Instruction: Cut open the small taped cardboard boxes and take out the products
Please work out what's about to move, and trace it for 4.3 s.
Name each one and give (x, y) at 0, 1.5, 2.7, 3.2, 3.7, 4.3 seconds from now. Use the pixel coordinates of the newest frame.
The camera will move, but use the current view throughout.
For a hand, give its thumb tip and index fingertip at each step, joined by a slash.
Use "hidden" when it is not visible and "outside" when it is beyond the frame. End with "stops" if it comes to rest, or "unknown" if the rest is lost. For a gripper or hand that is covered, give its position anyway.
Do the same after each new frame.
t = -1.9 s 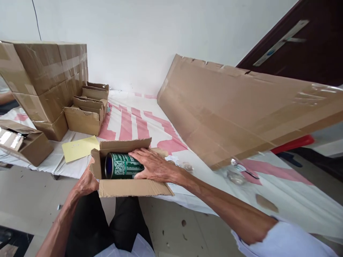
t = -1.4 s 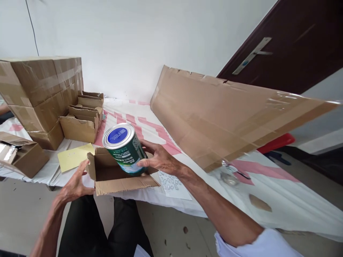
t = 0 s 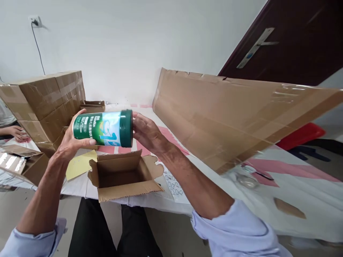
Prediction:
green product can: (103, 128) (101, 126) (160, 110) (127, 138) (121, 137) (113, 133)
open cardboard box with torn flaps: (124, 176) (124, 176) (124, 176) (124, 175) (126, 185) (126, 185)
empty open cardboard box: (82, 134) (82, 134) (82, 134) (82, 134) (85, 132) (99, 114)
left hand: (95, 142)/(86, 111) (100, 133)/(101, 129) (85, 161)/(81, 139) (103, 190)/(103, 171) (94, 144)/(89, 149) (105, 124)/(103, 127)
right hand: (134, 117)/(119, 117) (103, 125)/(102, 129) (147, 131)/(155, 109) (124, 150)/(126, 136) (118, 148)/(120, 136) (111, 144)/(115, 133)

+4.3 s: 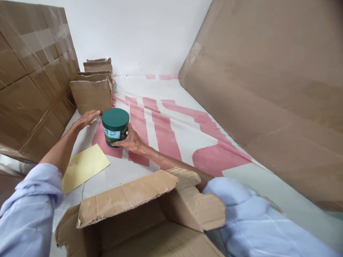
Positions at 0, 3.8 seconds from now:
green product can: (116, 127) (108, 95)
left hand: (102, 111)/(101, 114) (124, 173)/(116, 161)
right hand: (112, 144)/(118, 124) (275, 241)/(278, 235)

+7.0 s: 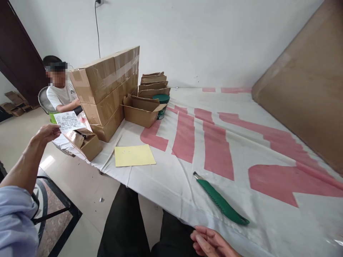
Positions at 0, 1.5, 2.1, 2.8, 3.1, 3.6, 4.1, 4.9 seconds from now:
yellow paper sheet: (135, 155) (135, 155) (141, 161) (189, 192) (245, 219) (282, 217) (274, 225) (274, 225)
green utility knife: (221, 200) (221, 200) (221, 200) (221, 200) (221, 200) (222, 186) (212, 188) (196, 190)
left hand: (61, 116)/(62, 117) (92, 125)/(90, 123) (132, 173)/(129, 163) (170, 214)/(185, 217) (198, 228)/(215, 230) (209, 189)/(226, 184) (201, 183)/(215, 186) (172, 179)/(180, 172)

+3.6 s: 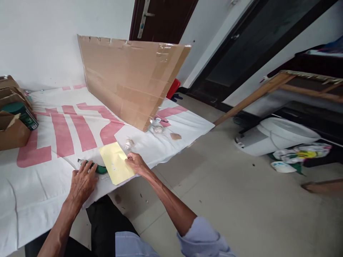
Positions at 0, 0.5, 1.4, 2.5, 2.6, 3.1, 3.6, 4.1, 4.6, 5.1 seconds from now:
yellow paper sheet: (117, 163) (115, 173) stops
green utility knife: (96, 168) (93, 175) (87, 186) (88, 190) (88, 189) (85, 187) (85, 188) (79, 203) (79, 203) (78, 190)
crumpled wad of clear tape: (129, 145) (132, 141) (137, 148) stops
small taped cardboard box: outside outside outside outside outside outside (35, 218) (48, 217) (63, 205) (74, 196)
left hand: (93, 177)/(97, 165) (87, 178)/(93, 172) (65, 199)/(66, 187) unknown
right hand: (125, 161)/(126, 161) (130, 144)/(129, 138) (91, 190)/(89, 190) (92, 193)/(91, 187) (91, 193)/(91, 187) (91, 189)/(90, 185) (87, 190)/(86, 185) (66, 206)/(62, 192) (82, 182)/(81, 180) (87, 188)/(90, 183)

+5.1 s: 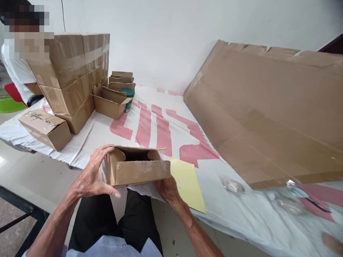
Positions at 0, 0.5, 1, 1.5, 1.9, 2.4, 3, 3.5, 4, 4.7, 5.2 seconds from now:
green utility knife: (169, 167) (174, 159) (175, 160) (175, 160) (176, 160) (175, 156) (178, 169) (182, 176) (178, 181) (173, 183) (173, 183)
small taped cardboard box: (137, 167) (138, 164) (141, 164) (141, 164) (140, 164) (127, 162) (126, 163) (124, 162) (125, 161) (131, 159) (130, 158)
left hand: (122, 200)/(116, 148) (125, 197)/(117, 144) (144, 209)/(131, 149) (138, 199)/(128, 146) (129, 191)/(123, 146) (104, 167)/(100, 147) (112, 172)/(111, 153) (112, 166)/(109, 157) (111, 165)/(106, 156) (131, 166)/(131, 160) (134, 166)/(132, 163)
right hand: (154, 171)/(154, 170) (175, 166)/(171, 161) (173, 164)/(173, 160) (174, 165)/(173, 160) (175, 165)/(173, 160) (178, 166)/(171, 163) (187, 172)/(175, 176) (191, 183)/(178, 187) (183, 185)/(173, 184) (176, 186)/(167, 182) (177, 185)/(168, 182)

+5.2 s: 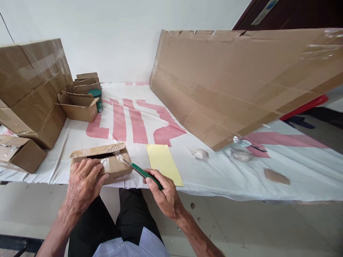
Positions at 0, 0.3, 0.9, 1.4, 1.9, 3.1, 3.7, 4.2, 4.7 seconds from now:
green utility knife: (145, 175) (144, 175) (138, 172) (150, 171) (135, 161) (130, 158) stops
small taped cardboard box: (102, 164) (101, 164) (97, 162) (97, 162) (96, 165) (97, 164) (97, 165) (97, 164) (94, 162)
left hand: (105, 171)/(104, 168) (109, 172)/(104, 161) (104, 169)/(98, 158) (104, 167)/(99, 157) (63, 164)/(60, 160) (82, 176)/(80, 159) (81, 176)/(80, 160) (81, 163)/(81, 166) (80, 156)/(80, 160)
right hand: (146, 177)/(141, 175) (146, 176)/(141, 175) (139, 174)/(134, 171) (150, 174)/(146, 171) (134, 164)/(133, 162) (120, 154)/(114, 151) (116, 153)/(115, 155) (116, 149)/(113, 155) (121, 165)/(115, 168)

